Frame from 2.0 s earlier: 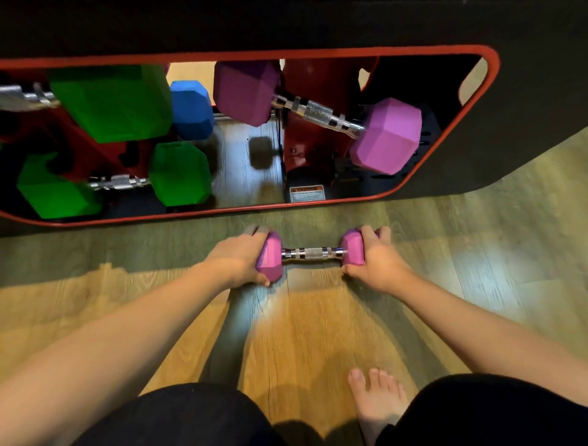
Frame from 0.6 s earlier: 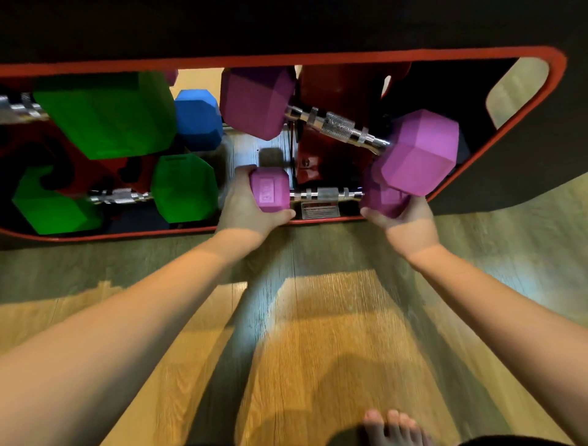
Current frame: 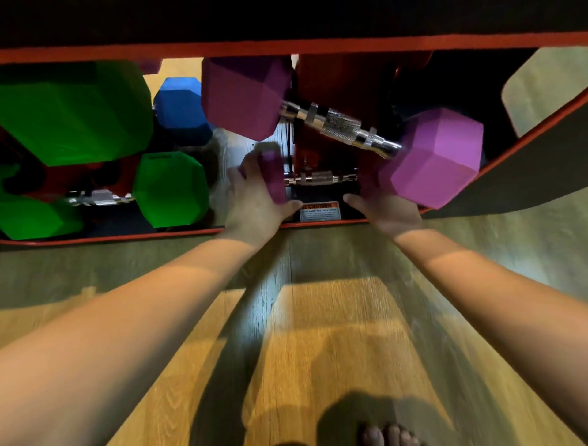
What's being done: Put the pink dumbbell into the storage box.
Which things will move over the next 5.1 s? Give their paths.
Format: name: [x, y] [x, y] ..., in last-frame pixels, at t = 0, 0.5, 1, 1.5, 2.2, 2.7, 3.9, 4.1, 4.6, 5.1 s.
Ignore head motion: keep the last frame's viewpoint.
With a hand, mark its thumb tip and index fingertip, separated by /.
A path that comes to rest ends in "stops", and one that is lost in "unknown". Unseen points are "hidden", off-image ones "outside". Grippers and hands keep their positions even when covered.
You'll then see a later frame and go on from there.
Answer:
large magenta dumbbell: [341, 127] [341, 127] [341, 127] [341, 127] [341, 127] [341, 127] [343, 116] [342, 104] [350, 101] [350, 103]
left hand: [300, 204]/[258, 157] [298, 199]/[264, 152] [298, 197]/[257, 157] [297, 199]/[259, 154] [295, 197]/[264, 153] [284, 175]/[229, 125] [282, 108]/[233, 54] [306, 119]/[229, 59] [316, 138]/[226, 45] [317, 145]/[229, 48]
right hand: [346, 191]/[361, 186] [348, 191]/[370, 192] [350, 192]/[361, 203] [350, 192]/[369, 195] [349, 190]/[368, 189] [357, 194]/[412, 177] [403, 150]/[502, 79] [412, 111]/[489, 54] [380, 137]/[498, 63] [384, 136]/[499, 59]

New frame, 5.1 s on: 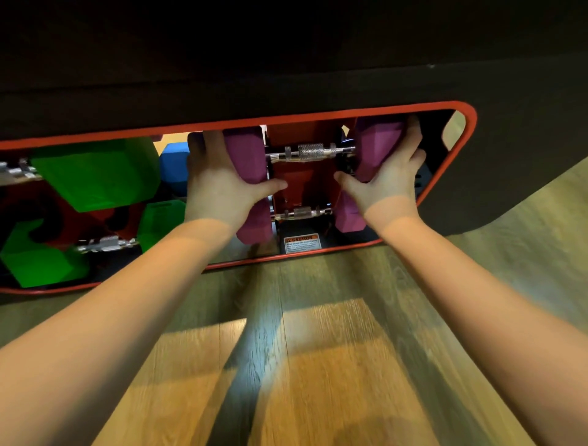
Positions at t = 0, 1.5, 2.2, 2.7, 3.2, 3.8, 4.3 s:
left hand: [288, 184]/[218, 122] [287, 183]/[219, 121] [285, 183]/[219, 120] [232, 202]/[210, 168] outside outside [77, 285]/[29, 262]
right hand: [340, 174]/[410, 117] [336, 174]/[404, 114] [335, 176]/[405, 116] [327, 187]/[382, 148] [75, 197]/[124, 174] [134, 241]/[170, 214] [157, 266]/[182, 230]

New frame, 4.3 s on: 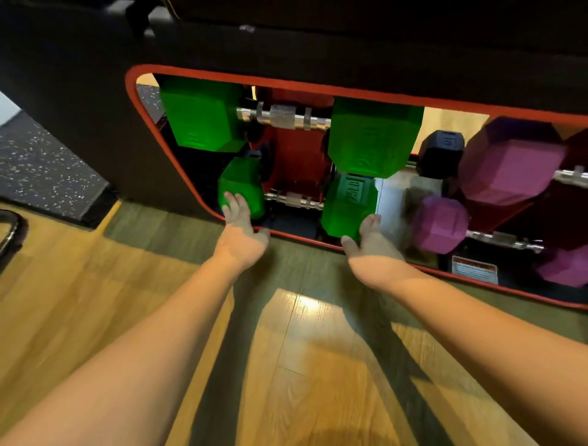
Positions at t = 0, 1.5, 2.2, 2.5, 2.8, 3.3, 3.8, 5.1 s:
large magenta dumbbell: [565, 175] [565, 175] [565, 175] [565, 175] [565, 175] [565, 175] [565, 175] outside
left hand: [263, 227]/[236, 193] [454, 246]/[457, 210] [454, 247]/[459, 208] [452, 247]/[460, 210] [450, 244]/[454, 208] [451, 243]/[457, 205] [503, 225]/[460, 183] [555, 197]/[486, 123]
right hand: [343, 238]/[369, 212] [554, 283]/outside [566, 267]/outside [574, 269]/outside [570, 269]/[586, 230] [564, 269]/[587, 234] outside outside

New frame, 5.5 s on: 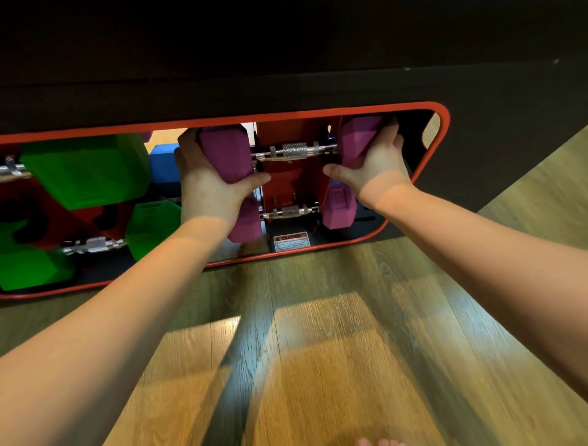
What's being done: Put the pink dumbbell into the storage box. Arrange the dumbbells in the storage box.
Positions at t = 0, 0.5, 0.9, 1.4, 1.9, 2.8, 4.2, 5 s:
large magenta dumbbell: [294, 151] [294, 150] [355, 89] [355, 89] [355, 89] hidden hidden hidden
left hand: [268, 174]/[200, 131] [260, 191]/[213, 177] unknown
right hand: [327, 165]/[390, 116] [328, 166]/[392, 131] unknown

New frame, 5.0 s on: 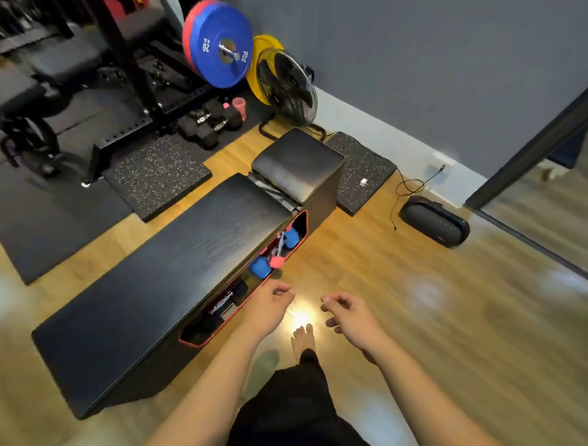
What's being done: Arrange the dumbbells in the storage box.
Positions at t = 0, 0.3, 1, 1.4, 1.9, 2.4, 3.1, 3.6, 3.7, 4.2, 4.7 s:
left hand: [294, 293]/[293, 291] [302, 235]/[302, 236] [296, 236]/[297, 234] [287, 257]/[272, 262] [285, 259]/[270, 256] [276, 246]/[265, 258] [272, 251]/[266, 258] [272, 245]/[251, 253] [272, 244]/[259, 253] [268, 241]/[273, 253] [267, 258]/[250, 261]
right hand: [324, 300]/[320, 306] [333, 237]/[330, 242] [323, 226]/[322, 226] [294, 239]/[294, 232] [286, 235]/[290, 224] [283, 243]/[288, 222] [284, 240]/[288, 224] [286, 234]/[294, 213] [285, 233]/[291, 213] [280, 229]/[291, 231] [287, 247]/[297, 233]

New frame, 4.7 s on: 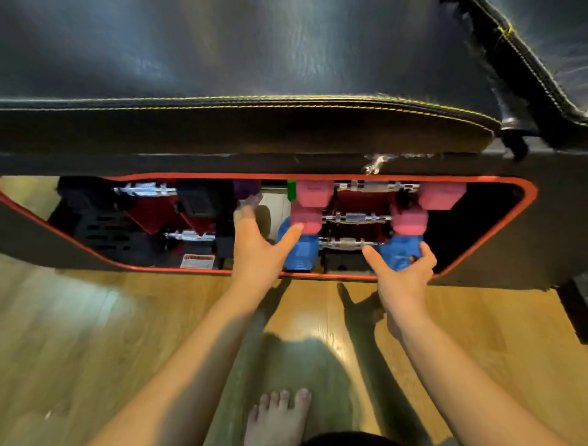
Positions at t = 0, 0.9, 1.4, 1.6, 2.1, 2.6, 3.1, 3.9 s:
left hand: [299, 225]/[265, 200] [130, 198]/[58, 178] [153, 241]/[96, 223] [164, 248]/[120, 226] [200, 276]/[183, 264] [311, 254]/[286, 230] [315, 255]/[288, 246] [314, 249]/[289, 228]
right hand: [367, 247]/[418, 244] [162, 205]/[200, 222] [222, 235]/[238, 233] [228, 239]/[246, 232] [269, 268]/[266, 277] [382, 259]/[415, 253] [388, 246]/[417, 241] [383, 246]/[418, 242]

